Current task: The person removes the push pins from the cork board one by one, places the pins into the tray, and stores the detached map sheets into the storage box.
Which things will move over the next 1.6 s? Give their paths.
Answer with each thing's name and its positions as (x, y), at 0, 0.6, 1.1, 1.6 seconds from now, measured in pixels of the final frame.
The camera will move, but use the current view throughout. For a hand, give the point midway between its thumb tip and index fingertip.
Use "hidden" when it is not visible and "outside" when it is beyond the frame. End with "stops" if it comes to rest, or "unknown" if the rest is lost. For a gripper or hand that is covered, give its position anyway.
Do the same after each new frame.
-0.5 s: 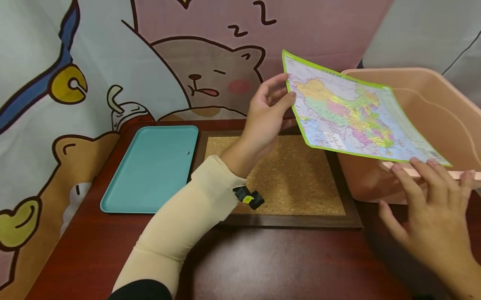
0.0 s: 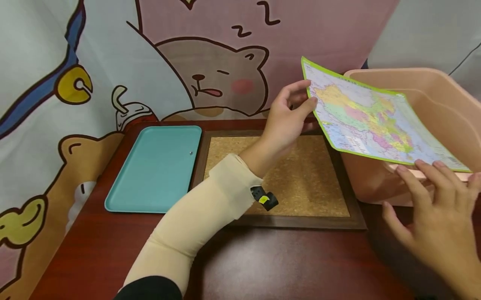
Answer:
left hand: (321, 88) (334, 91) (343, 89) (356, 89)

